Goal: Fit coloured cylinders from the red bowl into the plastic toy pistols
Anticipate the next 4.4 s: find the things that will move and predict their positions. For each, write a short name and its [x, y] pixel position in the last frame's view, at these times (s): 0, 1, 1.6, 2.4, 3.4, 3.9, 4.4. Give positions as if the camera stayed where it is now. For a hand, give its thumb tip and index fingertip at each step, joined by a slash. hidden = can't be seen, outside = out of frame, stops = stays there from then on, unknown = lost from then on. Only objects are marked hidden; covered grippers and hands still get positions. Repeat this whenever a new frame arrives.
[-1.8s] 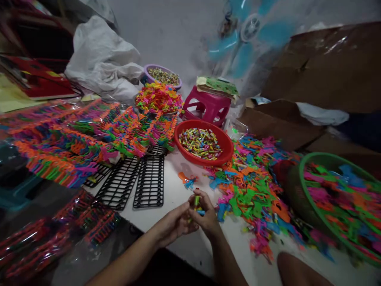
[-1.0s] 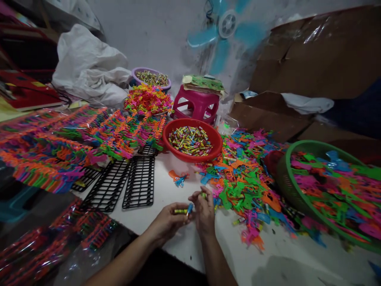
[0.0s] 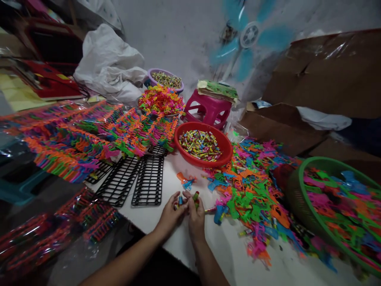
bunch of green, blue and yellow cylinders: [188, 199] [168, 196] [169, 197] [168, 198] [177, 202] [184, 198] [188, 210]
orange toy pistol with blue trigger: [185, 180] [186, 198] [183, 213] [183, 179] [192, 197] [223, 185] hidden
left hand: [187, 204]/[182, 192] [177, 198]/[173, 193] [175, 199]/[174, 197] [176, 199]/[175, 198] [184, 203]/[183, 200] [190, 203]/[190, 198] [193, 214]/[193, 207]
right hand: [190, 198]/[187, 193] [187, 202]/[191, 198] [195, 213]/[184, 205] [193, 195]/[191, 203] [191, 202]/[190, 211] [227, 188]/[225, 194] [358, 204]/outside

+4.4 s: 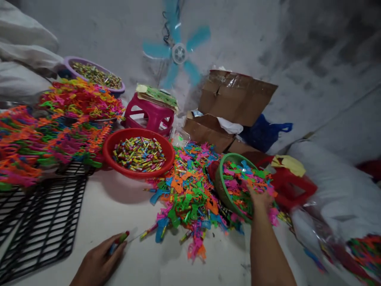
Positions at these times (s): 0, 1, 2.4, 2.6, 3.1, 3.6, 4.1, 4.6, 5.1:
bunch of green, blue and yellow cylinders: [118, 241] [173, 233] [92, 251] [92, 250] [94, 245] [84, 253] [96, 255] [90, 253] [97, 261]
handful of colourful toy pistols: [257, 184] [276, 169] [106, 206] stops
orange toy pistol with green trigger: hidden hidden [150, 215] [150, 215] [150, 215] [150, 215] [126, 244] [151, 220] [125, 236]
left hand: [125, 244]/[127, 234] [172, 232]/[176, 230] [104, 249]/[104, 239] [103, 251]/[105, 241] [104, 246]/[102, 236] [98, 246]/[102, 243] [111, 248]/[113, 241] [109, 244]/[113, 234] [116, 254]/[114, 252]
right hand: [247, 183]/[264, 188] [264, 170]/[272, 171] [177, 201]/[179, 191] [188, 196]/[188, 188] [184, 205]/[188, 196] [168, 209]/[171, 202] [124, 251]/[123, 238] [139, 227]/[138, 239] [122, 236]/[120, 241]

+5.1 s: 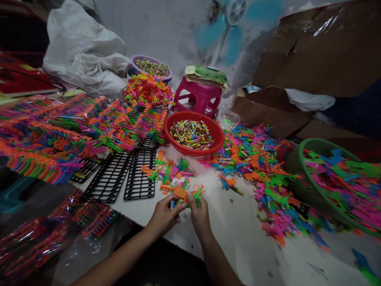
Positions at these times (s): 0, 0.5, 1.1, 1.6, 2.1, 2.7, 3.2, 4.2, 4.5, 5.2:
bunch of green, blue and yellow cylinders: [174, 204] [173, 204] [170, 210] [175, 206] [174, 204] [170, 196] [179, 200] [170, 206] [161, 213] [170, 215]
orange toy pistol with green trigger: [188, 195] [190, 196] [204, 189] [193, 197] [223, 185] hidden hidden hidden hidden hidden
green toy pistol: [184, 192] [184, 192] [184, 192] [184, 192] [184, 192] [200, 189] [193, 197] hidden hidden hidden
green and orange toy pistol: [167, 186] [167, 186] [167, 186] [167, 186] [167, 186] [167, 186] [167, 186] [167, 186] [187, 188] [190, 209]
left hand: [186, 204]/[183, 203] [185, 200]/[184, 202] [183, 202]/[185, 200] [183, 206]/[183, 200] [183, 199]/[182, 193] [176, 197]/[177, 195] [185, 200]/[186, 194] [172, 201]/[170, 185] [174, 194]/[172, 189] [183, 204]/[181, 211]
right hand: [189, 193]/[186, 197] [187, 197]/[182, 200] [199, 191]/[198, 199] [191, 195]/[189, 193] [218, 184]/[217, 187] [194, 185]/[195, 192] [191, 194]/[187, 197] [205, 183]/[207, 179] [186, 191]/[189, 191] [191, 207]/[193, 189]

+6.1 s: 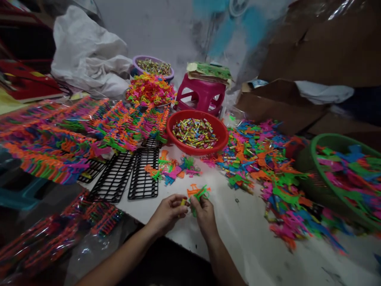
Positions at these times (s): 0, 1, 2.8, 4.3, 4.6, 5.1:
green and orange toy pistol: [198, 195] [228, 188] hidden hidden hidden hidden
bunch of red, purple and yellow cylinders: hidden hidden hidden [180, 200] [165, 192] [177, 198]
left hand: [190, 207]/[187, 198] [189, 204]/[189, 191] [160, 187]/[164, 177] [184, 192]/[185, 190] [178, 194]/[174, 186] [181, 200]/[183, 197]
right hand: [192, 196]/[190, 198] [225, 188]/[224, 193] [199, 142]/[202, 141] [184, 203]/[180, 202] [193, 189]/[192, 188] [190, 192]/[186, 189]

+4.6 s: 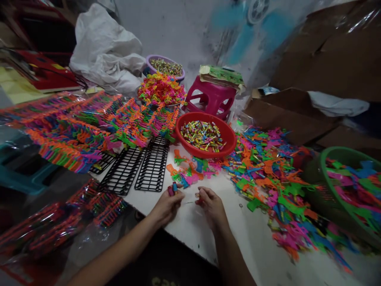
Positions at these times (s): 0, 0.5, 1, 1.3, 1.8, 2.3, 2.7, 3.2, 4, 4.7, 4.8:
bunch of red, purple and yellow cylinders: [173, 190] [184, 197] [171, 187] [173, 188] [186, 195] [186, 200] [184, 193] [184, 192] [183, 193] [182, 190] [183, 189]
pink toy pistol with blue trigger: [189, 180] [189, 180] [189, 180] [197, 178] [203, 189] [201, 190] hidden hidden hidden hidden hidden
orange toy pistol with green trigger: [173, 172] [173, 172] [173, 172] [173, 172] [173, 172] [173, 172] [173, 172] [202, 184] [249, 186] hidden hidden
green and pink toy pistol: hidden hidden hidden hidden hidden hidden hidden [200, 163] [200, 163] [196, 189] [194, 191]
left hand: [185, 193]/[181, 185] [188, 199]/[190, 196] [181, 187]/[180, 189] [182, 189]/[179, 191] [194, 197]/[195, 193] [194, 202]/[196, 197] [192, 195]/[191, 190] [192, 194]/[191, 191] [191, 192]/[192, 187] [189, 189]/[188, 182] [189, 189]/[188, 184]
right hand: [200, 189]/[198, 188] [198, 192]/[193, 189] [191, 183]/[189, 176] [192, 181]/[195, 182] [202, 190]/[201, 192] [198, 192]/[197, 195] [229, 177]/[231, 173] [200, 186]/[200, 190] [244, 180]/[253, 181] [204, 192]/[200, 182] [202, 193]/[196, 184]

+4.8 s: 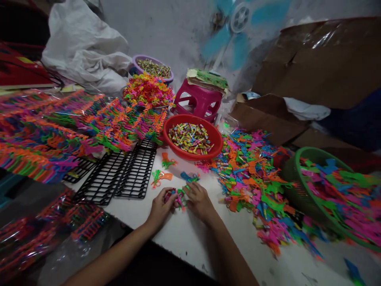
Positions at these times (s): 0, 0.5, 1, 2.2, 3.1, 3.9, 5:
bunch of red, purple and yellow cylinders: [170, 194] [172, 195] [172, 198] [170, 197] [176, 208] [178, 200] hidden
green and pink toy pistol: [182, 196] [194, 183] [187, 191] hidden hidden hidden hidden
blue toy pistol with green trigger: [189, 177] [189, 177] [189, 177] [189, 177] [184, 202] [187, 194] [258, 182]
left hand: [177, 194]/[176, 189] [179, 197]/[177, 194] [179, 200]/[177, 197] [177, 198]/[178, 188] [179, 207]/[180, 213] [180, 200]/[179, 192] [182, 203]/[186, 200]
right hand: [190, 197]/[184, 188] [195, 190]/[192, 192] [186, 198]/[186, 206] [208, 176]/[209, 177] [192, 193]/[179, 195] [187, 189]/[184, 193] [251, 177]/[262, 177]

